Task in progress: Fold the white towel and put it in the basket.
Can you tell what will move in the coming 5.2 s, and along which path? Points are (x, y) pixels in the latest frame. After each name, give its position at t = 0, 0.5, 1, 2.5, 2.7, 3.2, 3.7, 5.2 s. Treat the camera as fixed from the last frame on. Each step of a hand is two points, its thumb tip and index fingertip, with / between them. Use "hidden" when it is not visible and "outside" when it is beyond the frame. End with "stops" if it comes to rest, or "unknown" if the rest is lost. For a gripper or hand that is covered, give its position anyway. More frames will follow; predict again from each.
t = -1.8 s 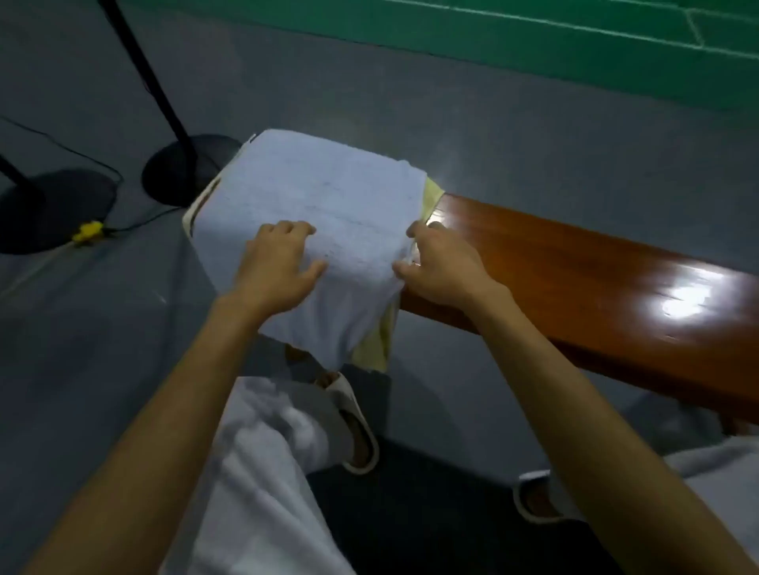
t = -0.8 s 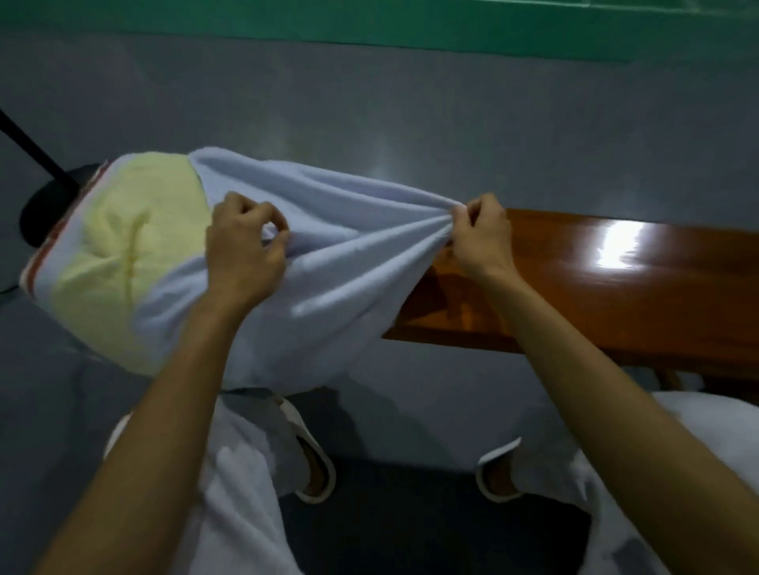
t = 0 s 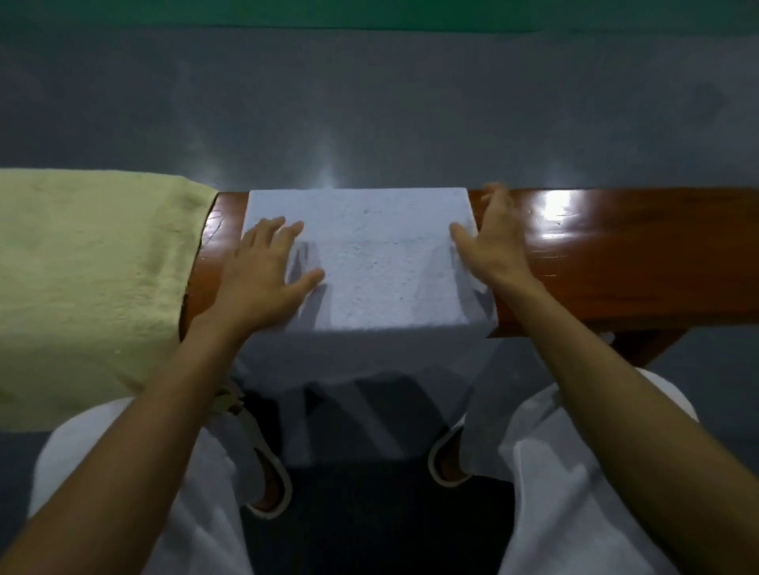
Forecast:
white towel: (374, 263) (369, 262) (371, 259) (385, 244) (390, 228) (394, 124) (383, 261) (384, 266)
left hand: (320, 266)/(299, 222) (271, 254)/(245, 236) (254, 244)/(250, 251) (250, 230)/(247, 228) (257, 209)/(258, 207) (228, 133)/(220, 115) (248, 335)/(258, 335) (280, 248)/(257, 249)
right hand: (451, 221)/(479, 192) (457, 223)/(474, 215) (486, 227)/(489, 231) (523, 207)/(518, 210) (519, 188)/(510, 182) (579, 118)/(583, 107) (522, 310)/(522, 313) (475, 235)/(491, 245)

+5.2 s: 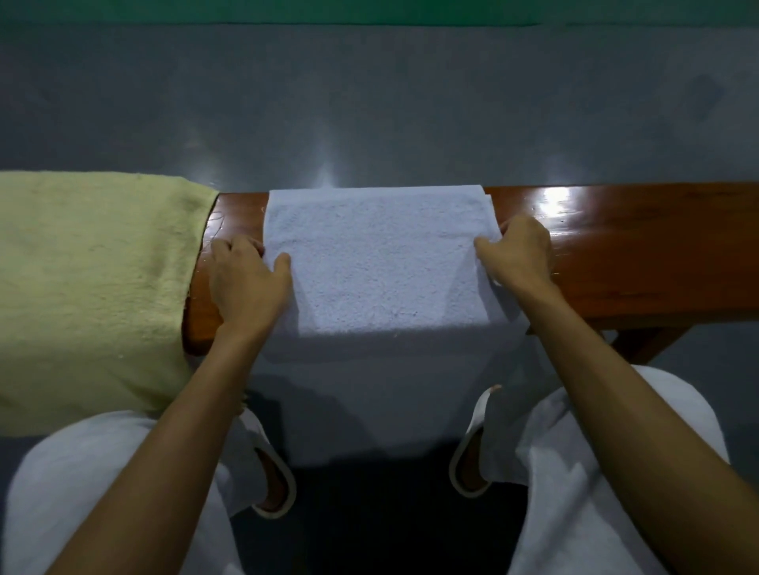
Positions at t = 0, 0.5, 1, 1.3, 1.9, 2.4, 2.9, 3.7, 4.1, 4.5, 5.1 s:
white towel: (385, 267) (386, 264) (385, 261) (385, 252) (385, 138) (378, 251) (377, 251) (380, 252) (377, 252) (376, 251) (379, 238)
left hand: (281, 250)/(258, 251) (277, 245)/(263, 240) (267, 251)/(270, 231) (253, 223)/(247, 216) (235, 155)/(235, 139) (277, 292)/(245, 287) (277, 230)/(253, 234) (274, 222)/(265, 225) (288, 248)/(269, 249) (289, 245)/(270, 234) (258, 172)/(268, 180)
right hand: (476, 234)/(493, 244) (492, 231)/(512, 210) (499, 227)/(503, 208) (510, 210)/(512, 201) (549, 133)/(551, 132) (490, 284)/(510, 292) (457, 220)/(479, 204) (465, 213)/(481, 206) (468, 240)/(472, 207) (460, 242)/(467, 185) (487, 192)/(505, 163)

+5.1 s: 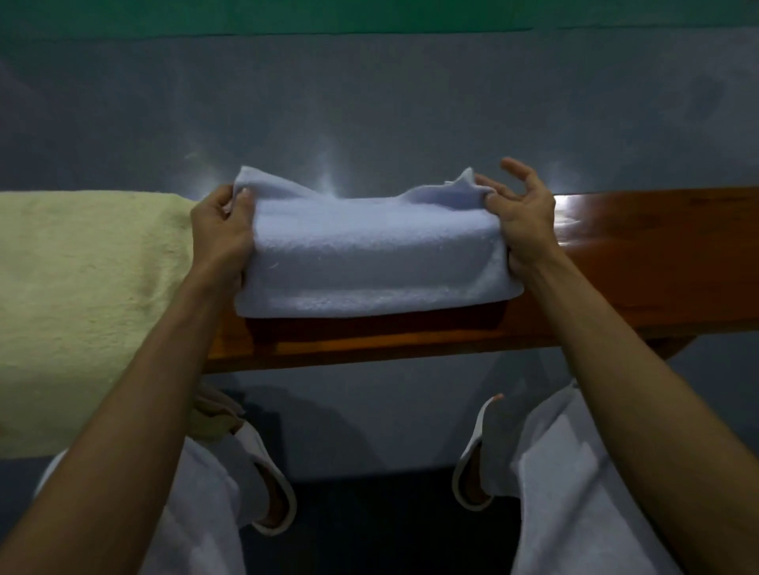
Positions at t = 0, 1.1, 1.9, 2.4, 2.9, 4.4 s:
white towel: (374, 251) (377, 255) (373, 258) (373, 276) (382, 269) (343, 263)
left hand: (248, 188)/(260, 196) (271, 229)/(266, 193) (351, 260)/(305, 218) (343, 282)/(302, 240) (363, 287)/(325, 242) (338, 258)/(320, 221)
right hand: (484, 203)/(501, 173) (484, 209)/(509, 188) (415, 242)/(434, 204) (443, 258)/(468, 215) (479, 237)/(497, 237) (348, 252)/(359, 215)

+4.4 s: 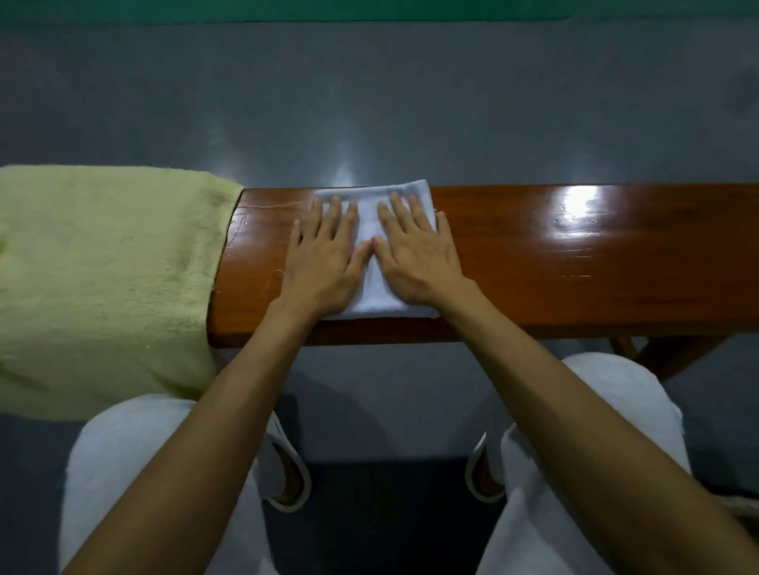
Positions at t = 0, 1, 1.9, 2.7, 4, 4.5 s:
white towel: (370, 247) (381, 266) (386, 254) (374, 253) (423, 283) (505, 293)
left hand: (367, 241)/(349, 204) (381, 327)/(365, 279) (333, 231)/(342, 243) (366, 259)/(368, 228) (390, 281)/(379, 260) (450, 281)/(456, 269)
right hand: (376, 235)/(387, 199) (404, 330)/(417, 273) (435, 222)/(436, 232) (376, 262)/(375, 222) (477, 280)/(461, 249) (566, 280)/(560, 249)

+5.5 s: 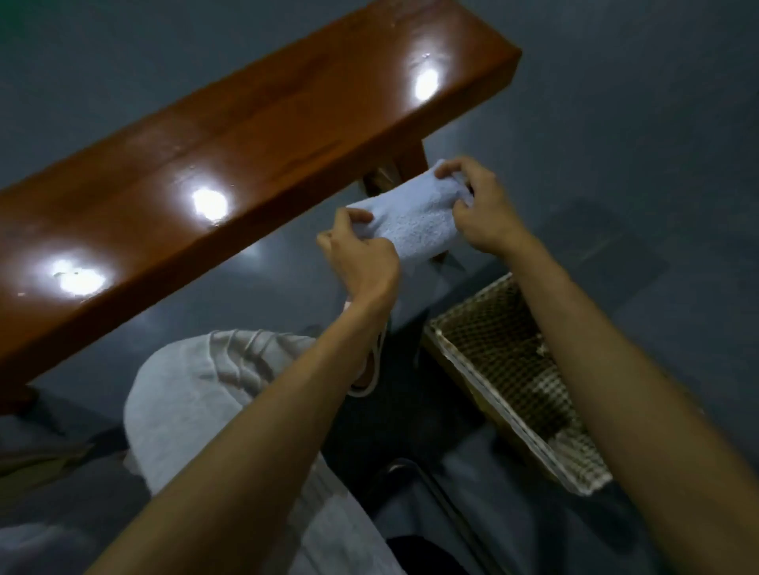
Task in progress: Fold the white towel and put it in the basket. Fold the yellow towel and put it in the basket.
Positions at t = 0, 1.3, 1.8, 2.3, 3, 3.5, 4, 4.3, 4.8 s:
white towel: (409, 217) hidden (480, 331) (488, 323) (488, 323) hidden hidden hidden hidden

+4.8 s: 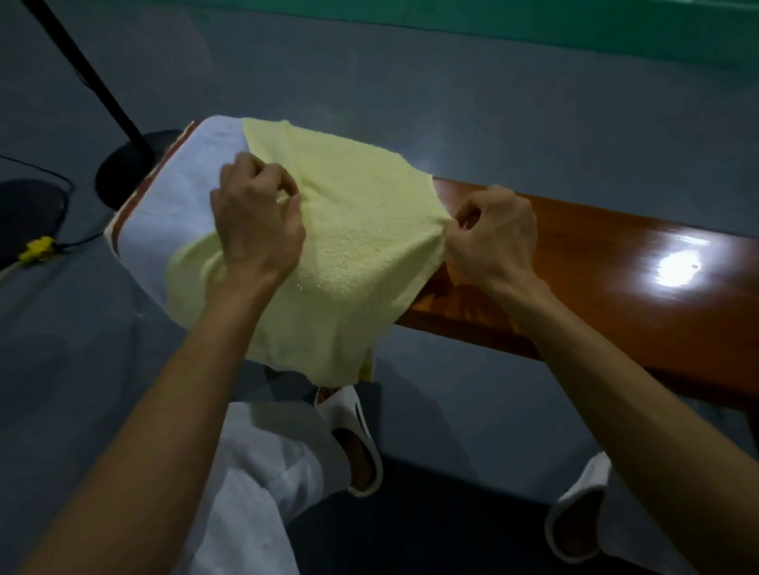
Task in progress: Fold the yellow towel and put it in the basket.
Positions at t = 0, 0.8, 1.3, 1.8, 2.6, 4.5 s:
yellow towel: (332, 243) (549, 282) (536, 288) (530, 282) (542, 283) (626, 98)
left hand: (290, 193)/(287, 191) (481, 234)/(485, 242) (518, 265)/(486, 218) (472, 252)/(443, 215) (452, 254)/(458, 223) (466, 95)/(473, 84)
right hand: (456, 219)/(457, 227) (726, 244)/(727, 251) (638, 290)/(662, 258) (674, 289)/(682, 299) (713, 287)/(712, 260) outside

